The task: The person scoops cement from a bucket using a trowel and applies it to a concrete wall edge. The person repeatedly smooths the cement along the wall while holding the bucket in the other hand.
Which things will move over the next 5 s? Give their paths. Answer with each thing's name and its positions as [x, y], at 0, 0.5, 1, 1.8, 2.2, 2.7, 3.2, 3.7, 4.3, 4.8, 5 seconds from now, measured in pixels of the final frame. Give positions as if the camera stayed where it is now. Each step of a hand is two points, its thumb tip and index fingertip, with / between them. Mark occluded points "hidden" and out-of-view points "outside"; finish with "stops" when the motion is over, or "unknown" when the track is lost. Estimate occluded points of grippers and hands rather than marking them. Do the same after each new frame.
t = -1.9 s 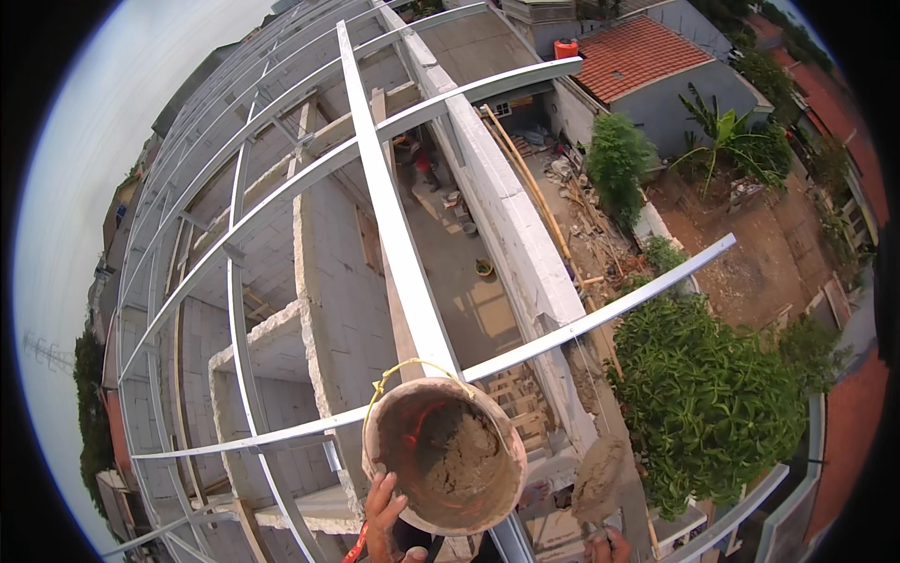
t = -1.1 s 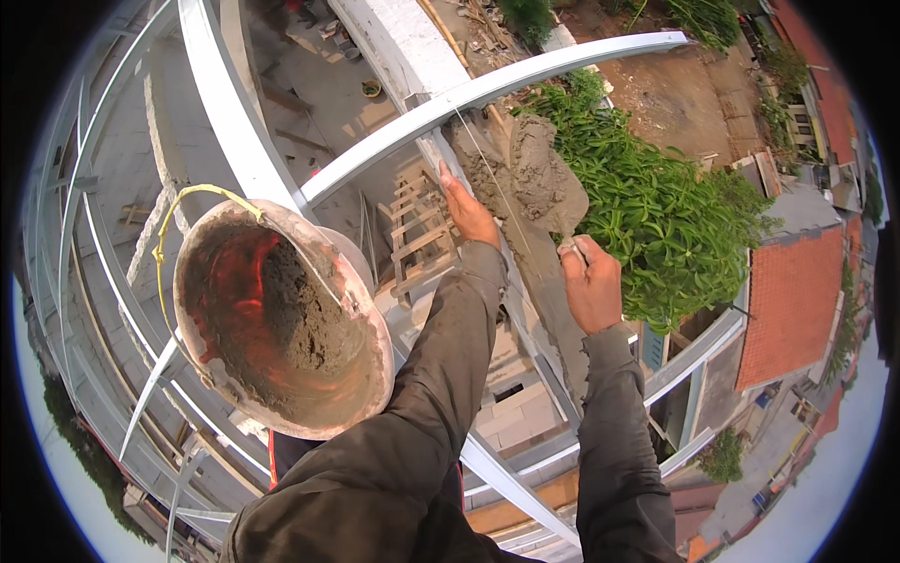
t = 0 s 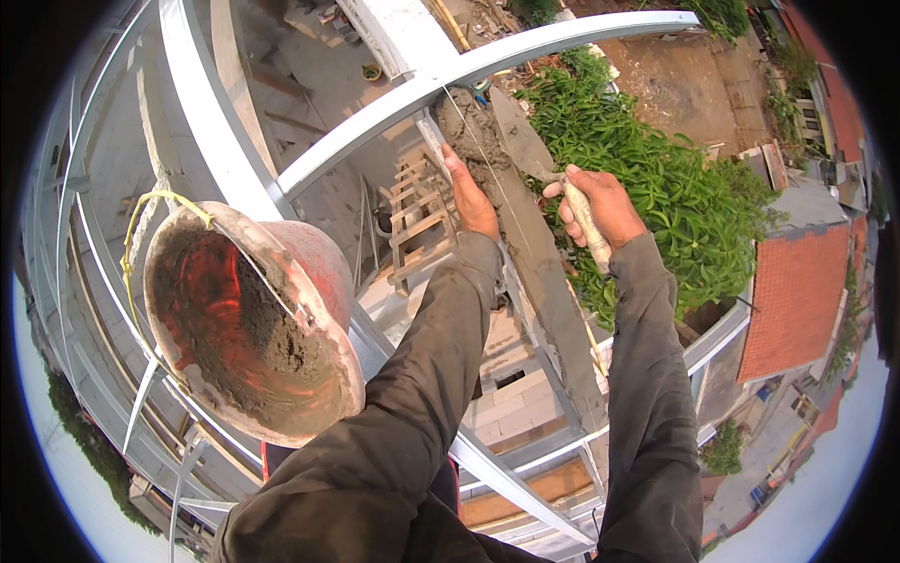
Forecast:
metal trowel with wooden handle: [540, 163] [536, 223] [560, 265] [241, 291] [302, 260] [285, 359] [313, 358] [316, 311] [278, 380] [321, 419] [410, 426]
red cement bucket with yellow cord handle: [256, 321] [256, 321] [256, 321] [276, 320] [268, 315] [276, 321] [261, 319] [259, 321] [266, 322] [257, 324] [257, 324]
left hand: [446, 162]/[445, 145] [450, 169]/[445, 149] [462, 199]/[466, 178] [198, 424]/[233, 384] [191, 364]/[211, 333] [207, 372]/[228, 349] [194, 372]/[213, 338] [196, 376]/[215, 339] [200, 385]/[218, 346] [168, 411]/[179, 366] [152, 488]/[128, 413]
right hand: [570, 166]/[550, 195] [565, 253]/[565, 265] [581, 297]/[576, 313] [284, 364]/[279, 334] [331, 341]/[330, 297] [285, 377]/[284, 399] [316, 372]/[350, 392] [334, 375]/[352, 360] [283, 431]/[313, 417] [341, 492]/[360, 468] [417, 504]/[434, 483]

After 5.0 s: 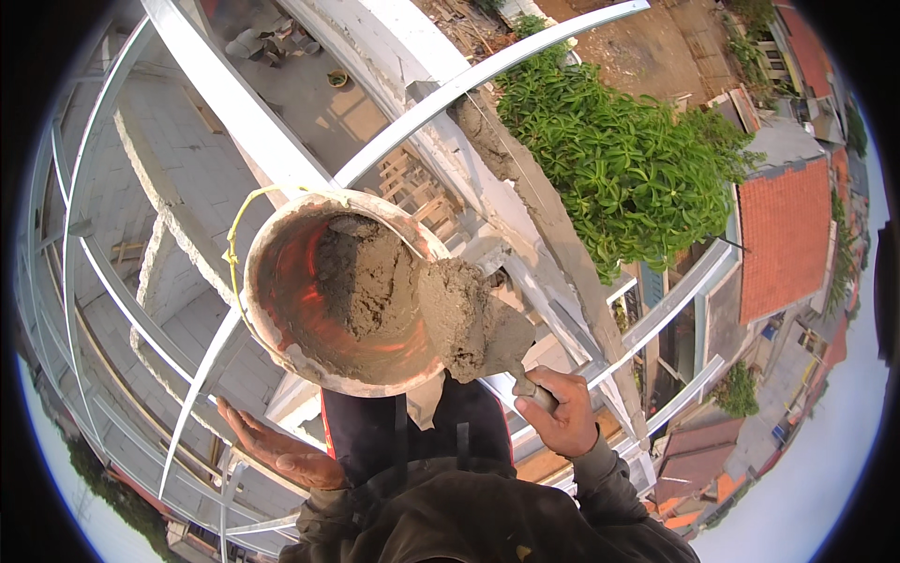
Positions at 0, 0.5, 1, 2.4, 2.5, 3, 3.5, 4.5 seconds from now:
metal trowel with wooden handle: [498, 341] [579, 227] [522, 155] [532, 176] [533, 184] [539, 190] [569, 205] [551, 156]
left hand: [278, 465]/[228, 407] [483, 210]/[473, 190] unknown
right hand: [516, 401]/[523, 384] [595, 267]/[585, 268] [530, 189]/[539, 178] [552, 197]/[559, 206] [555, 203]/[562, 211] [564, 196]/[565, 211] [592, 195]/[583, 218] [577, 182]/[572, 196]

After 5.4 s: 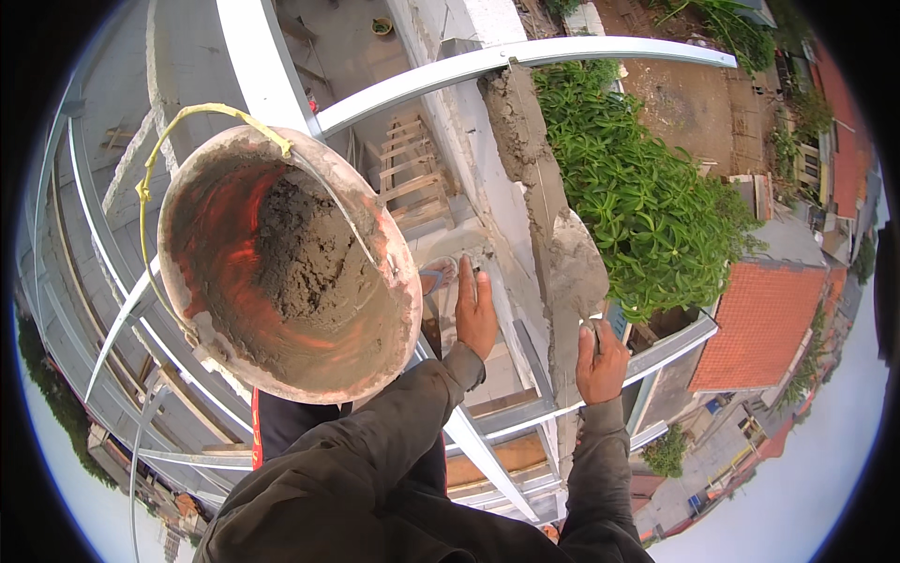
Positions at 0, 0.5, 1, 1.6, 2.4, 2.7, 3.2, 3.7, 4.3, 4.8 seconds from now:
metal trowel with wooden handle: [578, 279] [605, 255] [306, 187] [346, 313] [334, 277] [353, 323] [315, 328] [358, 363] [596, 301] [600, 224]
red cement bucket with yellow cord handle: [288, 265] [288, 265] [289, 263] [310, 259] [309, 265] [309, 266] [311, 266] [291, 269] stops
left hand: [491, 279]/[470, 257] [368, 430]/[377, 409] [189, 293]/[202, 246] [202, 286]/[214, 256] [198, 295]/[214, 263] [195, 296]/[212, 263] [194, 300]/[209, 266] [165, 334]/[171, 288] [478, 363]/[486, 330] [511, 173]/[512, 156]
right hand: [585, 329]/[595, 321] [580, 315]/[599, 320] [337, 291]/[348, 274] [346, 367]/[365, 360] [329, 318]/[360, 362] [372, 362]/[396, 353] [323, 388]/[354, 376] [377, 442]/[401, 417] [586, 357]/[581, 353] [594, 263]/[586, 268]

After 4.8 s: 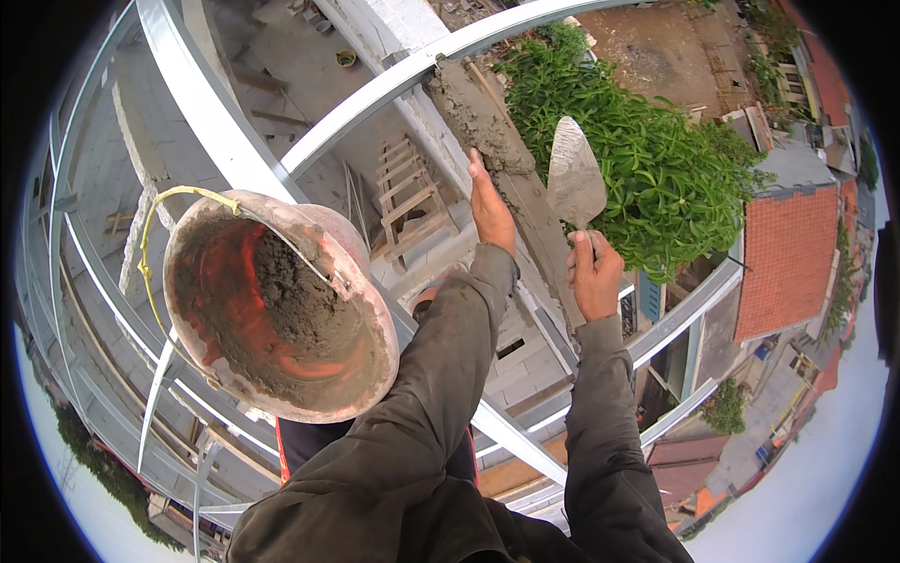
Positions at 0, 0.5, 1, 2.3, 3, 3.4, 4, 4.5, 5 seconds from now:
metal trowel with wooden handle: [577, 191] [549, 230] [580, 224] [546, 228] [564, 235] [548, 238] [548, 140] [611, 276] [568, 290]
left hand: [470, 166]/[475, 150] [469, 168]/[475, 155] [480, 176]/[478, 164] [457, 138]/[466, 136] [453, 188]/[475, 179] unknown
right hand: [579, 232]/[576, 239] [573, 246]/[573, 265] [589, 214]/[583, 249] [566, 254]/[577, 264] [579, 268]/[588, 274] [556, 268]/[568, 276] [566, 133]/[568, 162] [619, 298]/[615, 309] [574, 311]/[583, 303]

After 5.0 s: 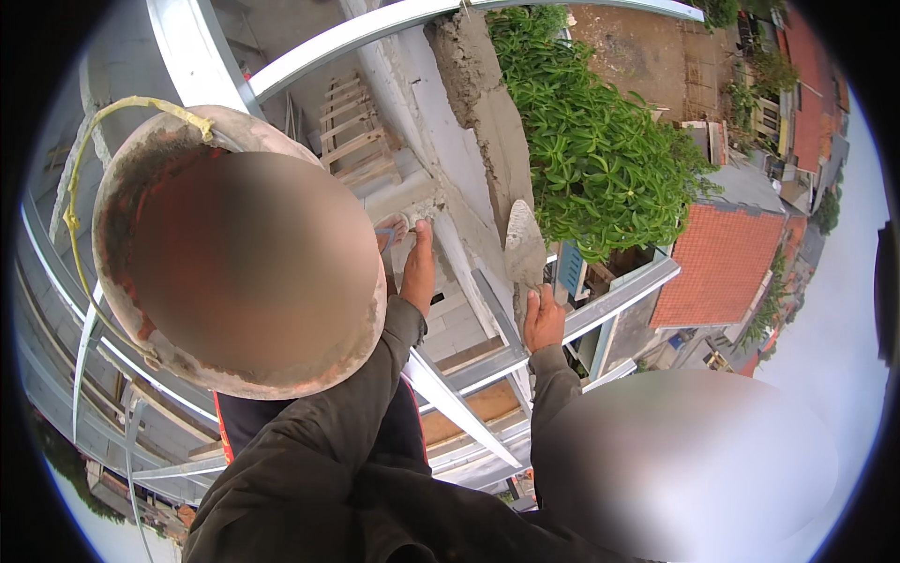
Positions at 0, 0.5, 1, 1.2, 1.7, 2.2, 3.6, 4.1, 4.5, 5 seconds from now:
metal trowel with wooden handle: [526, 259] [496, 229] [464, 238] [505, 271] [513, 142] [539, 325] [391, 221] [331, 300] [304, 331] [324, 314]
red cement bucket with yellow cord handle: [239, 253] [239, 253] [239, 253] [239, 253] [239, 253] [239, 253] [292, 274] [315, 287] [314, 277] [308, 277]
left hand: [415, 224]/[426, 219] [410, 410]/[409, 376] [267, 438]/[254, 400] [255, 406]/[226, 366] [234, 391]/[212, 358] [171, 352]/[176, 348] [194, 302]/[186, 227] [215, 335]/[201, 266] [208, 320]/[203, 246] [178, 326]/[192, 263]
right hand: [531, 280]/[538, 273] [478, 263]/[492, 259] [452, 263]/[465, 261] [501, 288]/[517, 275] [524, 191]/[521, 179] [523, 370]/[521, 359] [374, 321]/[396, 283] [364, 363]/[381, 336] [338, 383]/[354, 361] [345, 378]/[365, 357]

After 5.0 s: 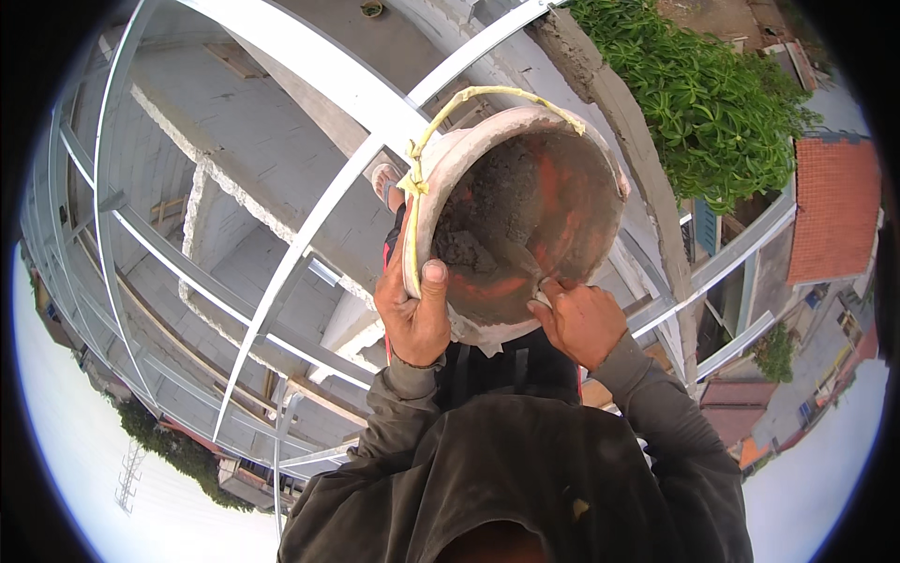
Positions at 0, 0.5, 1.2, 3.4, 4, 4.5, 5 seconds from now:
metal trowel with wooden handle: [517, 262] [516, 262] [647, 62] [678, 168] [441, 201] [425, 213] [421, 120]
red cement bucket with yellow cord handle: [516, 225] [444, 224] [396, 238] [466, 220] [392, 173] [389, 167] [388, 158]
left hand: [432, 261]/[421, 227] [323, 249]/[340, 227] [298, 256]/[309, 234] [369, 244]/[367, 217] [327, 216]/[297, 169] [302, 207]/[293, 178] [315, 191]/[289, 157]
right hand: [539, 309]/[552, 292] [564, 315]/[558, 292] [653, 94]/[654, 92] [691, 233]/[691, 226] [492, 214]/[484, 180] [453, 250]/[474, 242] [473, 201]/[497, 177]

